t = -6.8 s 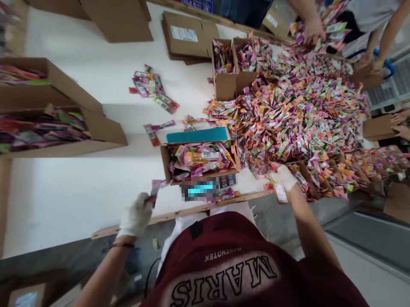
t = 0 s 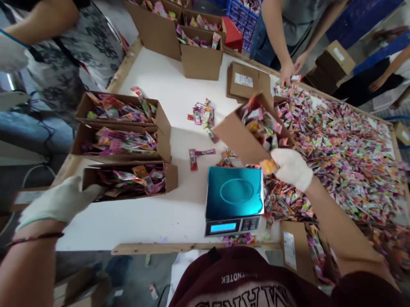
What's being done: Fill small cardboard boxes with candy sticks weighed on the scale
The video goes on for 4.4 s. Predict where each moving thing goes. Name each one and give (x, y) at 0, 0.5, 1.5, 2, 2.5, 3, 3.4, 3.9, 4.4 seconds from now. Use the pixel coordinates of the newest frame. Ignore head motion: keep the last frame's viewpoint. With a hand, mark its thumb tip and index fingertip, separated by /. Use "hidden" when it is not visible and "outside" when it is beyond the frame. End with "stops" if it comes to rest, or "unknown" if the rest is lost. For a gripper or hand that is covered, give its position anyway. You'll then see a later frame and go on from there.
small cardboard box of candy: (253, 132) (249, 209) (250, 213) stops
orange candy packet: (268, 166) (275, 238) (248, 206) (248, 206) (248, 206) hidden hidden hidden hidden
bunch of candy sticks: hidden hidden hidden hidden (293, 217) (257, 212) (257, 212) hidden hidden
bunch of candy sticks: hidden hidden hidden hidden hidden (332, 237) (327, 241) (279, 231) hidden
right hand: (269, 164)/(271, 165) (284, 232)/(267, 224) (270, 223)/(268, 199) unknown

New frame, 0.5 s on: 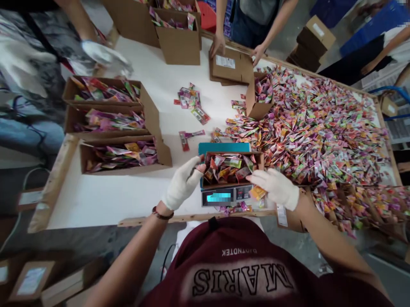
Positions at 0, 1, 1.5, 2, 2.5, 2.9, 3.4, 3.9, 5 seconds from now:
small cardboard box of candy: (259, 96) (259, 96) (259, 96) (259, 96) (259, 96) (259, 96) (259, 96) (259, 96) (253, 87)
small cardboard box of candy: (232, 169) (232, 169) (232, 169) (232, 169) (232, 169) (232, 169) (232, 169) (232, 169) (124, 186)
orange candy packet: (258, 192) (232, 167) (232, 167) (232, 167) hidden hidden hidden hidden hidden
bunch of candy sticks: hidden hidden hidden (270, 169) (238, 169) (238, 169) hidden hidden hidden
bunch of candy sticks: hidden hidden hidden hidden (305, 183) (299, 184) (252, 172) hidden hidden
left hand: (205, 167)/(206, 163) (176, 181)/(177, 176) (184, 196)/(181, 192) (185, 182)/(184, 177) (164, 192)/(165, 186) (195, 179)/(199, 173) (196, 190)/(200, 180) unknown
right hand: (264, 184)/(249, 180) (248, 174)/(245, 153) unknown

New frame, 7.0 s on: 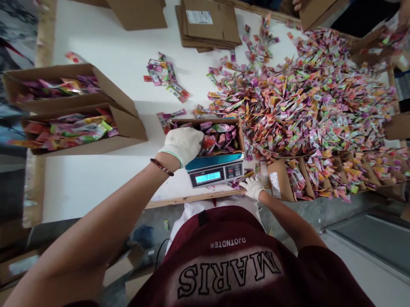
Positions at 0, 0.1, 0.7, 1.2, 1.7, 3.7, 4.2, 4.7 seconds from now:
small cardboard box of candy: (208, 139) (209, 139) (213, 141) (213, 141) (213, 141) (74, 141) (67, 141) (67, 141)
small cardboard box of candy: (288, 180) (288, 180) (288, 180) (288, 180) (288, 180) (206, 139) stops
bunch of candy sticks: (243, 179) (251, 175) (254, 149) (241, 148) (222, 148) hidden hidden hidden
left hand: (198, 145)/(199, 144) (200, 145)/(199, 146) (192, 133)/(191, 125) (172, 129)/(184, 113) (131, 158)/(140, 145) (90, 159)/(86, 161) (106, 172)/(97, 170) (170, 148)/(172, 148)
right hand: (242, 192)/(240, 183) (248, 183)/(249, 175) (257, 153)/(257, 150) (205, 149)/(201, 143) (261, 137)/(257, 130) (211, 158)/(204, 156) unknown

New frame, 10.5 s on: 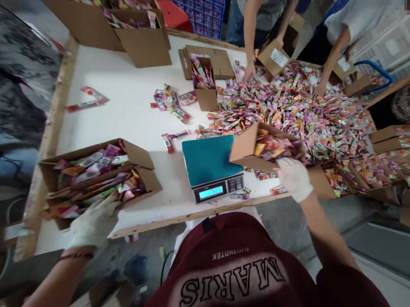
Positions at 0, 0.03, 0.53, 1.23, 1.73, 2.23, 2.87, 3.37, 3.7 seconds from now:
small cardboard box of candy: (102, 196) (104, 195) (85, 169) (83, 172) stops
small cardboard box of candy: (268, 147) (257, 146) (205, 158) (208, 158) (208, 158) (208, 158) (190, 169) (147, 186) (112, 200)
small cardboard box of candy: (330, 181) (330, 181) (330, 181) (330, 181) (330, 181) (330, 181) (327, 178) (317, 179) (281, 152)
bunch of candy sticks: hidden hidden hidden (195, 159) (230, 134) hidden hidden hidden hidden
left hand: (119, 209)/(122, 209) (119, 209)/(122, 209) (105, 183)/(98, 184) (174, 152)/(176, 135) (158, 158)/(165, 138) unknown
right hand: (277, 168)/(276, 167) (268, 166)/(266, 164) (223, 174)/(217, 169) (208, 162)/(193, 157) (247, 138)/(238, 133) unknown

